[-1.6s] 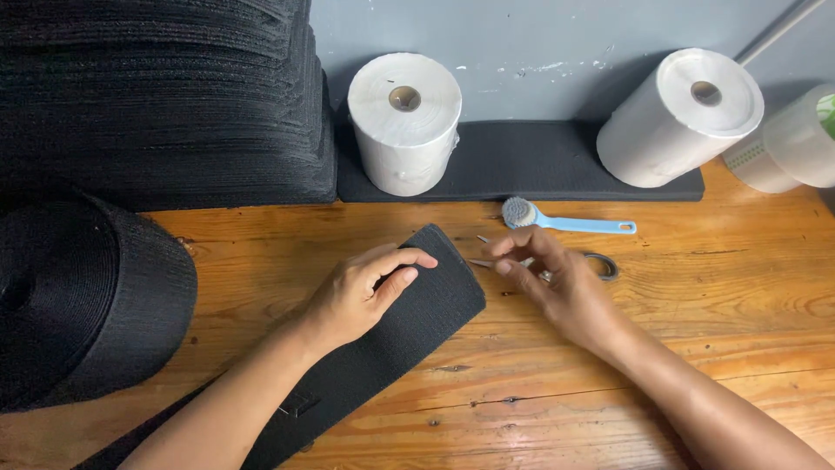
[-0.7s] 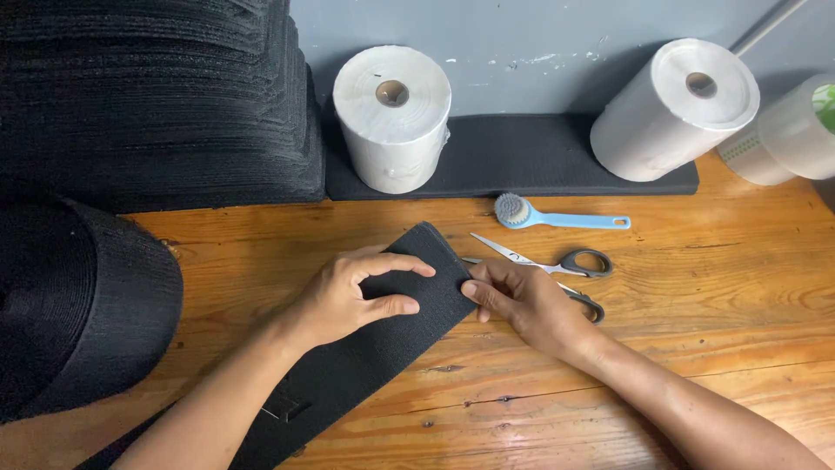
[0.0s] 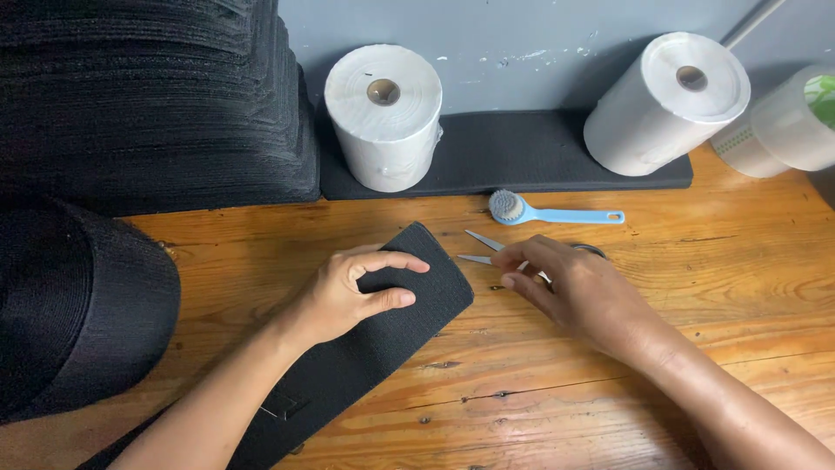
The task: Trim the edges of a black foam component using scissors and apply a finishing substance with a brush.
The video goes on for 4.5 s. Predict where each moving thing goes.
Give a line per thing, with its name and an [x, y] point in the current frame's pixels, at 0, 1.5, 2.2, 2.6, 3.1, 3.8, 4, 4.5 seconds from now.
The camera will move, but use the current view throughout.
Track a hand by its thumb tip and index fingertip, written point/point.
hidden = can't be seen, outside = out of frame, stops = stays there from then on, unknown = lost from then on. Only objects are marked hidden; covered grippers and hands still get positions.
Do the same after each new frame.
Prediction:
left hand: [415, 296]/[425, 267] [413, 264]/[408, 241] [407, 266]/[401, 243] [408, 264]/[408, 243] [406, 268]/[407, 239] [408, 263]/[402, 271] [406, 262]/[386, 276] [405, 262]/[400, 267]
right hand: [505, 280]/[498, 264] [458, 283]/[450, 273] [495, 277]/[492, 258] [479, 286]/[477, 279] [556, 281]/[564, 258] [572, 284]/[581, 239] [551, 326]/[556, 231] [579, 299]/[574, 261]

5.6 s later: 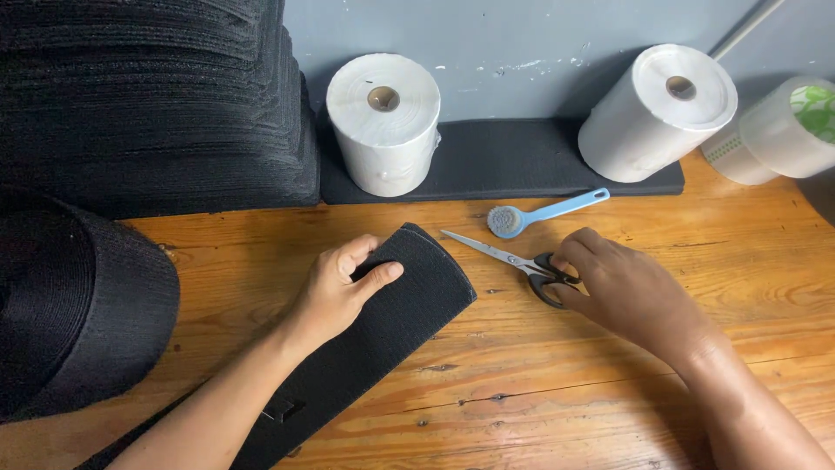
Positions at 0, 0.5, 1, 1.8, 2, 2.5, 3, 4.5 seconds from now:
black-handled scissors: [530, 266] [509, 301] [510, 321] [502, 320] [499, 320] [500, 320] [496, 316] [502, 311]
left hand: [399, 264]/[388, 276] [402, 265]/[397, 259] [397, 267]/[400, 263] [399, 267]/[400, 263] [398, 266]/[400, 263] [396, 266]/[404, 254] [399, 267]/[403, 266] [396, 265]/[360, 282]
right hand: [552, 288]/[564, 268] [509, 343]/[517, 335] [520, 368]/[528, 362] [508, 366]/[521, 363] [507, 368]/[520, 363] [506, 376]/[529, 355] [499, 384]/[530, 343] [519, 363]/[527, 345]

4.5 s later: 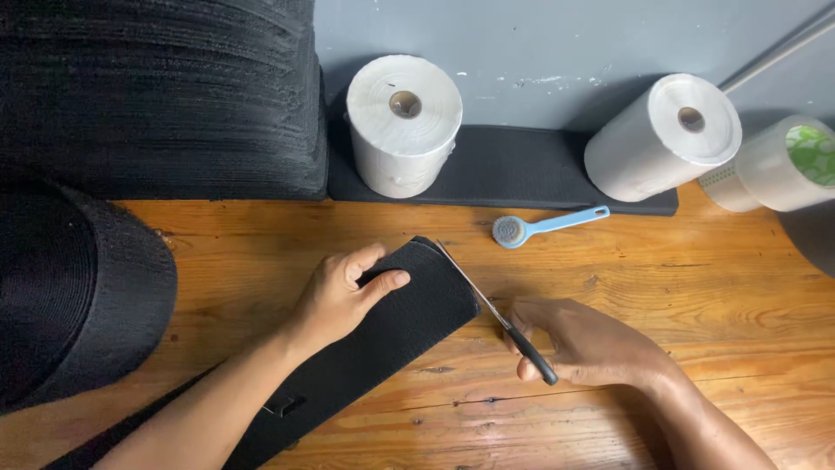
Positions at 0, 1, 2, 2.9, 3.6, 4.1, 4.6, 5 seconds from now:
left hand: [404, 271]/[367, 285] [402, 272]/[389, 282] [404, 273]/[391, 281] [404, 272]/[359, 282] [404, 272]/[362, 284] [405, 275]/[374, 288] [405, 276]/[371, 286] [405, 275]/[364, 285]
right hand: [516, 373]/[524, 355] [497, 374]/[512, 359] [502, 377]/[529, 344] [496, 379]/[527, 342] [493, 378]/[528, 340] [494, 381]/[527, 336] [490, 374]/[524, 334] [487, 376]/[523, 331]

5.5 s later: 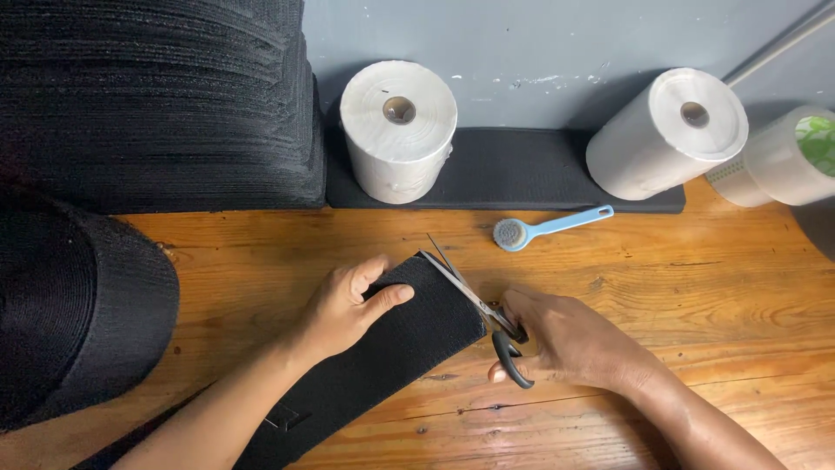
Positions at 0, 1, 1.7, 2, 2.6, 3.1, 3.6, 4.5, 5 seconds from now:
black-handled scissors: [492, 317] [488, 313] [487, 311] [486, 309] [482, 303] [481, 302] stops
left hand: [409, 286]/[373, 298] [398, 290]/[402, 283] [395, 291]/[402, 284] [399, 290]/[405, 283] [400, 290]/[409, 280] [396, 290]/[401, 284] [403, 287]/[404, 289] stops
right hand: [488, 381]/[523, 333] [484, 374]/[515, 328] [480, 366]/[513, 327] [480, 366]/[513, 324] [478, 361]/[510, 320] [480, 357]/[510, 316] [474, 354]/[509, 317] [475, 351]/[503, 313] [473, 348]/[503, 312]

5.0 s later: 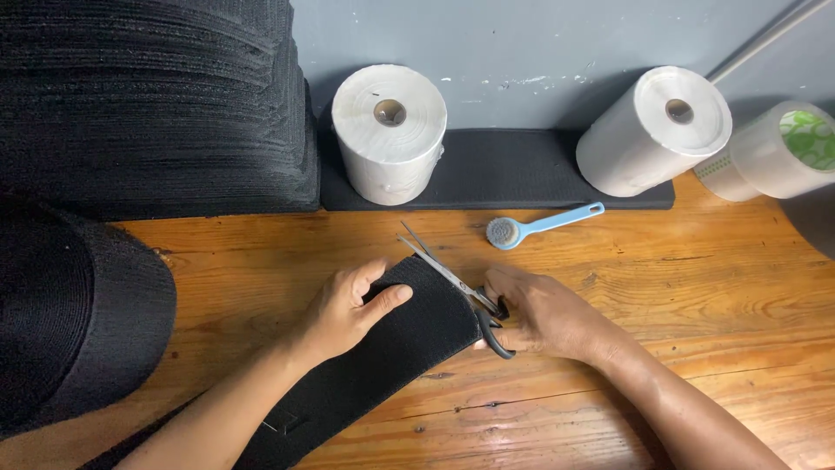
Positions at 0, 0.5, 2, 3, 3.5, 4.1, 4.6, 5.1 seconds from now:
black foam strip with logo: [338, 388] [338, 389] [340, 390] [348, 387] [348, 387] [351, 392] [353, 393] [343, 407]
black-handled scissors: [471, 295] [470, 295] [469, 293] [491, 271] [467, 293] [487, 268] [486, 264] [490, 259]
left hand: [400, 288]/[403, 287] [402, 290]/[404, 289] [402, 294]/[405, 297] [408, 287]/[396, 300] [416, 283]/[401, 305] [418, 283]/[403, 278] [417, 286]/[403, 289] [420, 289]/[406, 286]
right hand: [468, 345]/[497, 309] [466, 345]/[494, 308] [466, 341]/[493, 306] [486, 314]/[497, 297] [466, 327]/[476, 320] [485, 303]/[491, 298] [489, 300]/[499, 298] [488, 304]/[502, 291]

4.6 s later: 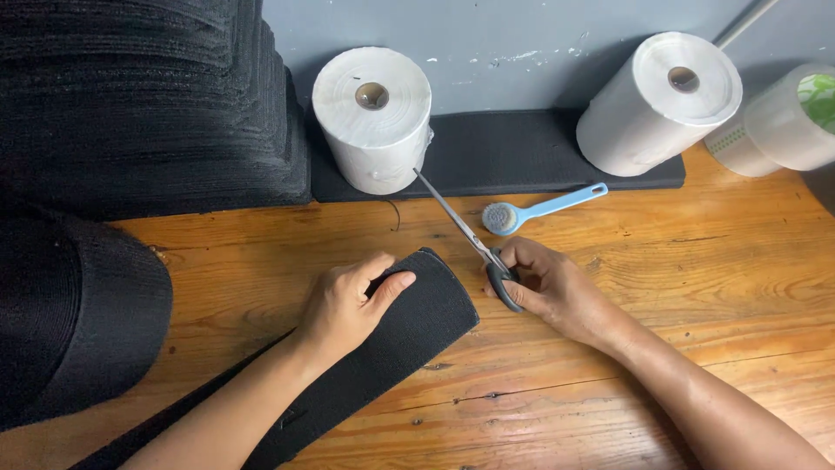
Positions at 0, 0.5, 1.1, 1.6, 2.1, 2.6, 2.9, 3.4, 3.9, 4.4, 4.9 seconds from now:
black foam strip with logo: [343, 385] [336, 400] [339, 390] [338, 397] [335, 412] [424, 301] [429, 278] [440, 282] [441, 279] [444, 281] [444, 274]
black-handled scissors: [483, 252] [488, 247] [478, 244] [658, 270] stops
left hand: [407, 275]/[394, 278] [412, 278]/[398, 276] [413, 277]/[394, 278] [415, 281]/[396, 276] [458, 297]/[443, 249] [328, 332]/[326, 271] [244, 328]/[227, 291] [220, 326]/[195, 337] [218, 320]/[193, 349] [216, 320]/[209, 332] [217, 318]/[196, 354]
right hand: [484, 288]/[496, 286] [483, 292]/[498, 278] [499, 276]/[512, 251] [520, 286]/[524, 247] [469, 289]/[475, 294] [602, 219]/[598, 217] [645, 221]/[634, 220] [660, 228]/[645, 213] [659, 232]/[648, 223] [656, 231]/[649, 225] [656, 225]/[657, 223]

